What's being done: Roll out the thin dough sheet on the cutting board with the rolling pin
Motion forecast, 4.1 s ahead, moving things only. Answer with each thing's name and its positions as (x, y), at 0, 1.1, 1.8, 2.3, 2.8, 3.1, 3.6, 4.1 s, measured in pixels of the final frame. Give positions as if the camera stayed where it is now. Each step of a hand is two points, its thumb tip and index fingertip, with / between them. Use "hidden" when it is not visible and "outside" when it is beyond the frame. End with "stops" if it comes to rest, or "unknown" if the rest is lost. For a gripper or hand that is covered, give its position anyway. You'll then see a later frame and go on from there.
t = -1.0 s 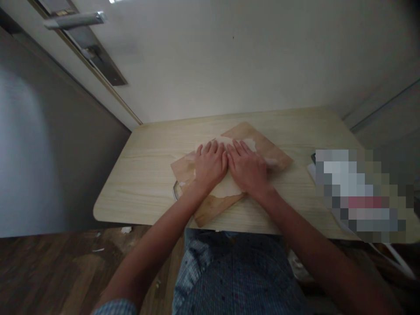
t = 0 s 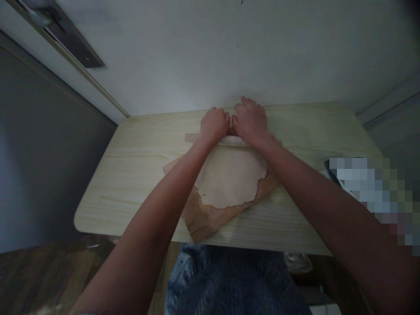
wooden rolling pin: (233, 141) (226, 176) (230, 167) (229, 152) (229, 147) (228, 151) (225, 169) (224, 182)
left hand: (226, 113)/(222, 119) (221, 176)/(217, 164) (218, 163)/(214, 152) (223, 134)/(218, 132) (216, 127)/(213, 131) (217, 135)/(211, 138) (218, 161)/(213, 159) (221, 189)/(213, 180)
right hand: (236, 114)/(235, 111) (226, 180)/(223, 165) (227, 168)/(224, 155) (229, 137)/(227, 135) (229, 131)/(230, 129) (228, 138)/(228, 137) (228, 168)/(228, 167) (229, 188)/(229, 177)

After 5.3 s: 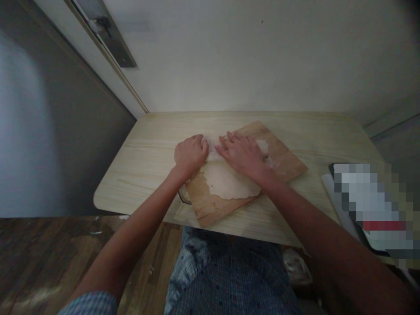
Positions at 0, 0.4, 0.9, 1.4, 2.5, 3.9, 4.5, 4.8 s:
wooden rolling pin: (221, 155) (223, 148) (223, 146) (220, 153) (242, 151) (239, 153) (241, 169) (241, 177)
left hand: (204, 141)/(202, 145) (202, 129)/(201, 134) (201, 129)/(201, 134) (202, 144)/(200, 150) (234, 145)/(227, 145) (237, 145)/(232, 134) (240, 168)/(235, 152) (242, 187)/(234, 159)
right hand: (217, 147)/(221, 138) (219, 129)/(223, 126) (221, 128)/(225, 129) (221, 146)/(224, 146) (244, 155)/(241, 144) (242, 156)/(242, 146) (248, 178)/(244, 164) (252, 192)/(245, 176)

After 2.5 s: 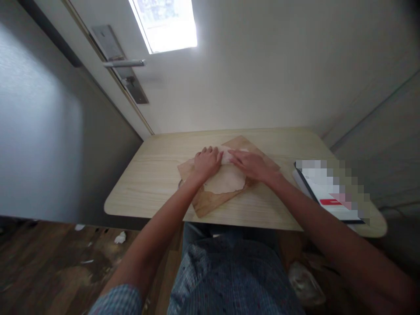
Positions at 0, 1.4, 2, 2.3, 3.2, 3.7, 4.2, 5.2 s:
wooden rolling pin: (229, 157) (227, 160) (229, 170) (229, 176) (231, 161) (231, 159) (231, 160) (232, 164)
left hand: (222, 153)/(218, 155) (226, 154)/(222, 146) (227, 169)/(224, 159) (230, 183)/(223, 164) (224, 139)/(222, 142) (216, 129)/(219, 139) unknown
right hand: (231, 160)/(228, 153) (229, 161)/(229, 154) (234, 176)/(231, 167) (237, 185)/(232, 175) (236, 151)/(237, 147) (237, 147)/(237, 144) (237, 148)/(237, 147) (239, 159)/(237, 154)

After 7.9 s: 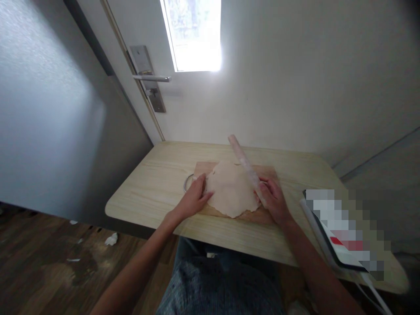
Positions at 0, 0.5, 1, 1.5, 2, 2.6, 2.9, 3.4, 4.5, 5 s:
left hand: (211, 193)/(208, 175) (215, 185)/(211, 171) (220, 189)/(216, 173) (225, 189)/(219, 172) (221, 184)/(217, 164) (220, 182)/(219, 164) (219, 181)/(213, 161) (217, 178)/(212, 160) (223, 172)/(214, 174) (224, 174)/(217, 172)

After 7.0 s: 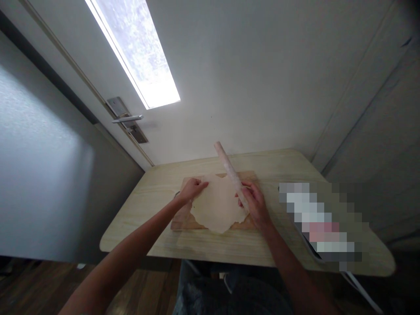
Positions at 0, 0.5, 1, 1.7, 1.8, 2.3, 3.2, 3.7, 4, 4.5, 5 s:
wooden rolling pin: (233, 175) (244, 171) (245, 173) (242, 174) (242, 173) (241, 173) (218, 187) (214, 195) (217, 196) (222, 192) (227, 188)
thin dough sheet: (218, 203) (180, 171) (217, 201) (213, 200) (214, 201) (213, 201) (218, 196) stops
left hand: (209, 183)/(202, 193) (195, 153)/(183, 162) (219, 209)/(221, 191) (232, 210)/(232, 192) (232, 209)/(232, 191) (213, 237)/(221, 215) (237, 231)/(230, 207) (218, 232)/(220, 219) (207, 199)/(205, 187) (217, 177)/(218, 167) (228, 163)/(225, 164)
right hand: (243, 187)/(240, 186) (251, 184)/(250, 184) (251, 185)/(250, 185) (249, 185)/(249, 185) (248, 185)/(249, 185) (248, 184)/(248, 185) (232, 197)/(230, 193) (229, 201)/(227, 198) (229, 200)/(227, 198) (234, 195)/(232, 195) (236, 195)/(236, 193)

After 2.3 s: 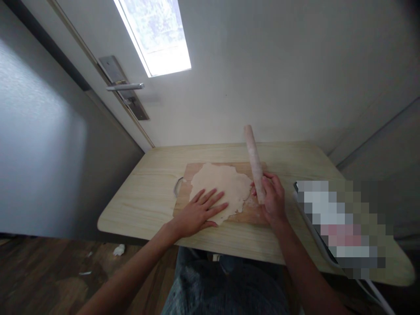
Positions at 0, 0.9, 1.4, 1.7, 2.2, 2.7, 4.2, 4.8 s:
wooden rolling pin: (255, 164) (227, 177) (222, 184) (225, 186) (229, 182) (235, 178) (228, 185) (236, 181)
left hand: (218, 228)/(228, 206) (245, 224)/(238, 198) (225, 225)/(228, 211) (214, 188)/(211, 175) (225, 165)/(226, 155) (237, 151)/(232, 152) (206, 170)/(207, 161) (217, 155)/(217, 155)
right hand: (262, 177)/(261, 177) (242, 189)/(239, 184) (239, 192)/(236, 190) (239, 192)/(236, 189) (244, 187)/(241, 186) (246, 187)/(245, 184) (243, 189)/(243, 187) (244, 187)/(246, 183)

